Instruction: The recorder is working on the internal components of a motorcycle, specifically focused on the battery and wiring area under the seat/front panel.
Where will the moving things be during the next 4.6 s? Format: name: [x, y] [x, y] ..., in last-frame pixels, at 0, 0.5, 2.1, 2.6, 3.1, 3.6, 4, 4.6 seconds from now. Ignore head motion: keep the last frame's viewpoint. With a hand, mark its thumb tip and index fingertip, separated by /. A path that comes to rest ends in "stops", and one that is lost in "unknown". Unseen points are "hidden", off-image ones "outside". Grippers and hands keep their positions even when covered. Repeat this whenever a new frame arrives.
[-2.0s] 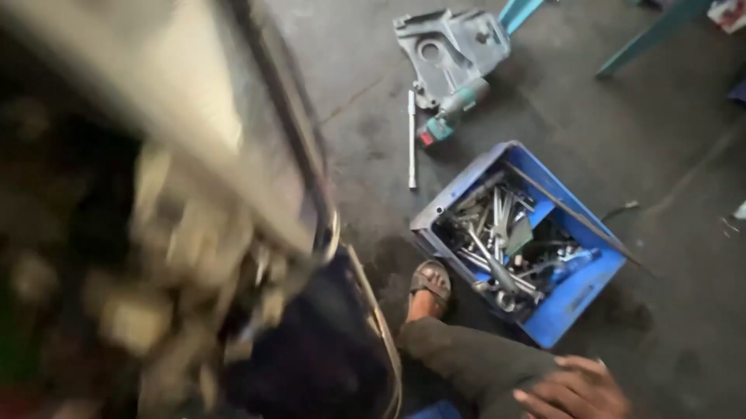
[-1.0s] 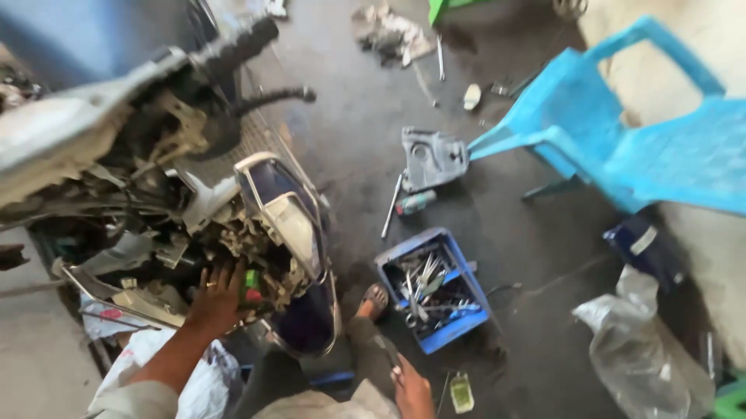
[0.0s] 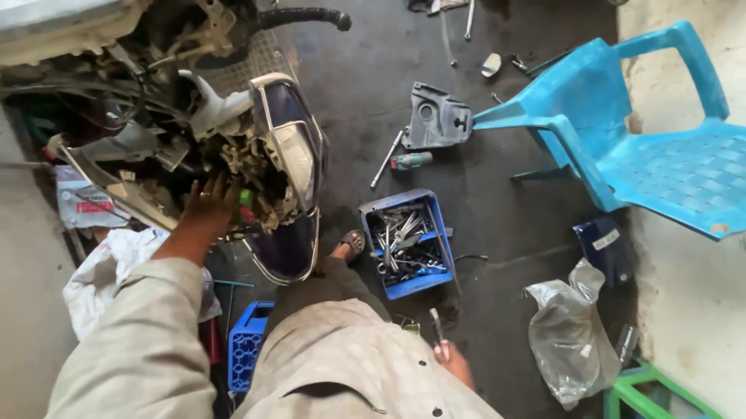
pliers with pinkish-red handles: [439, 335] [464, 338] outside outside outside outside outside outside
right hand: [435, 345]/[440, 343] [460, 350]/[466, 344] outside outside outside outside outside outside

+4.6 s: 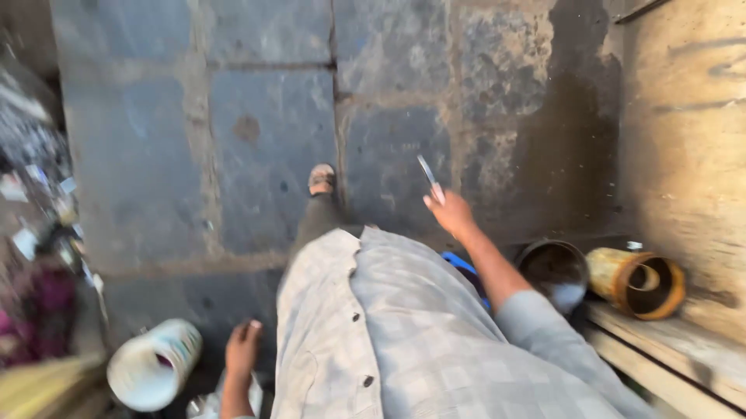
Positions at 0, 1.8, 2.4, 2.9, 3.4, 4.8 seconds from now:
pliers with pinkish-red handles: [432, 183] [490, 78] outside [556, 3] [548, 173] [713, 294]
right hand: [428, 196]/[437, 196] [485, 78]/[487, 83] outside outside [537, 161]/[540, 163] [705, 237]/[709, 259]

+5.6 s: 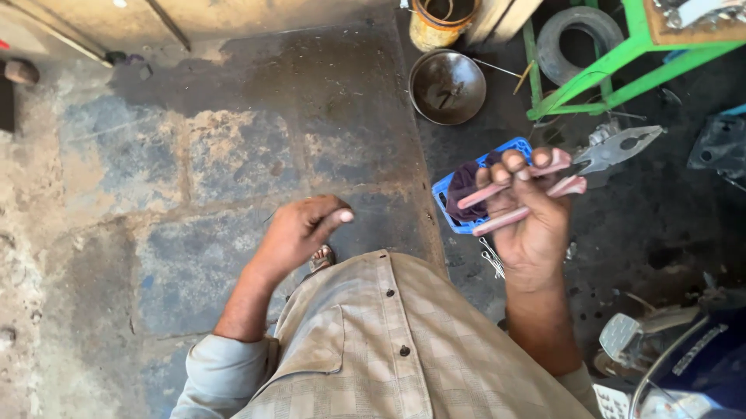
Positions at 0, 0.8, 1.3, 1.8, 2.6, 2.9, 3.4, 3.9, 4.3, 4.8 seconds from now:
pliers with pinkish-red handles: [565, 175] [412, 208] [398, 216] [395, 244] [387, 248] [389, 252] [393, 246] [457, 215] [437, 259] [437, 198]
long thin wire: [347, 200] [388, 158] [443, 200] [399, 238] [390, 242] [461, 252] [453, 167] [412, 219] [382, 224] [385, 218]
left hand: [352, 217]/[348, 215] [366, 190]/[368, 182] [376, 229]/[380, 219] [366, 251]/[364, 246] [362, 257]/[364, 250] [363, 262]/[365, 253] [360, 255]/[361, 246] [369, 238]/[369, 232] [369, 221]/[365, 221] [367, 227]/[366, 223]
right hand: [515, 178]/[537, 165] [409, 223]/[412, 179] [425, 223]/[400, 180] [409, 248]/[406, 214] [413, 247]/[392, 201] [413, 248]/[395, 213] [402, 245]/[393, 208] [429, 224]/[427, 194] [390, 233]/[410, 225] [412, 203]/[419, 189]

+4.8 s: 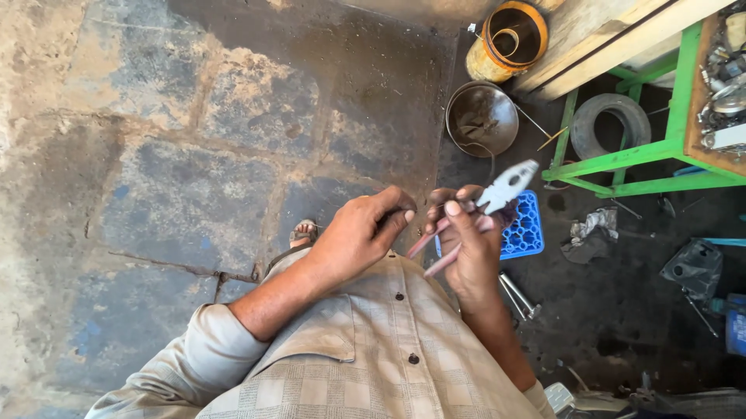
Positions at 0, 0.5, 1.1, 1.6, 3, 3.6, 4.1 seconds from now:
pliers with pinkish-red handles: [480, 212] [463, 201] [461, 212] [484, 237] [538, 375] [619, 403] outside
long thin wire: [425, 212] [415, 218] [378, 208] hidden hidden [660, 370] hidden
left hand: [408, 214]/[407, 210] [404, 235]/[403, 228] [327, 209]/[330, 206] [192, 133]/[192, 134] [553, 272]/[541, 296] [659, 324]/[659, 348] [735, 394]/[702, 404]
right hand: [454, 208]/[466, 197] [423, 213]/[437, 196] [431, 216]/[437, 206] [459, 230]/[469, 223] [518, 356]/[524, 354] [600, 387]/[602, 381] [689, 409]/[693, 406]

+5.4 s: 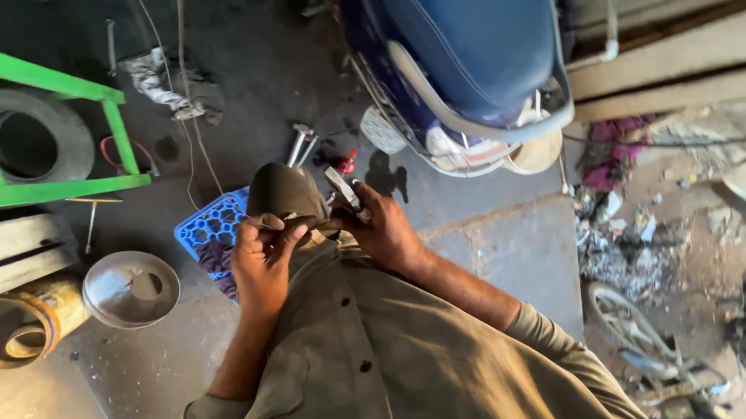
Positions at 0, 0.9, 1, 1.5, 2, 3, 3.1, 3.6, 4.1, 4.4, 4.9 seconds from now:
pliers with pinkish-red handles: [347, 196] outside outside outside outside outside outside outside outside outside outside
long thin wire: [210, 175] outside outside outside outside outside outside outside outside outside outside
left hand: [300, 232]/[281, 225] outside outside outside outside outside outside outside unknown
right hand: [335, 223]/[343, 205] outside outside outside outside outside outside outside outside outside outside

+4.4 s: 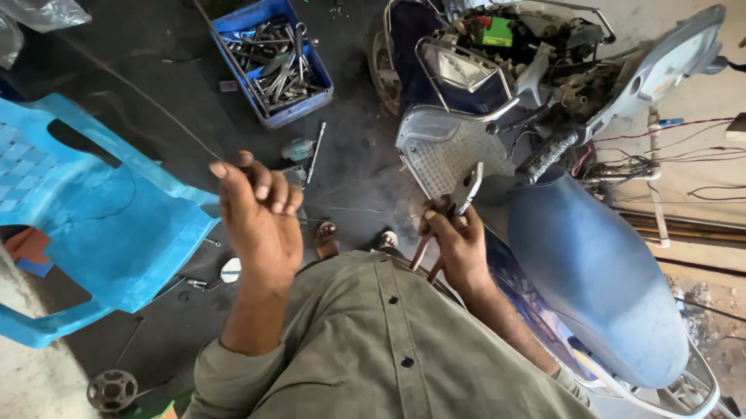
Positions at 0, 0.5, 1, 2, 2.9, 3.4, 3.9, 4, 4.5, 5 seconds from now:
pliers with pinkish-red handles: [455, 212] [450, 210] [486, 174] [592, 13] outside outside outside outside outside outside
long thin wire: [210, 151] [195, 214] [223, 172] outside outside hidden hidden hidden outside outside
left hand: [212, 173]/[254, 159] [56, 195]/[76, 171] [24, 153]/[56, 150] outside outside outside outside outside outside outside
right hand: [434, 214]/[436, 205] [428, 215]/[431, 205] [461, 176]/[469, 166] [580, 4]/[591, 1] outside outside outside outside outside outside

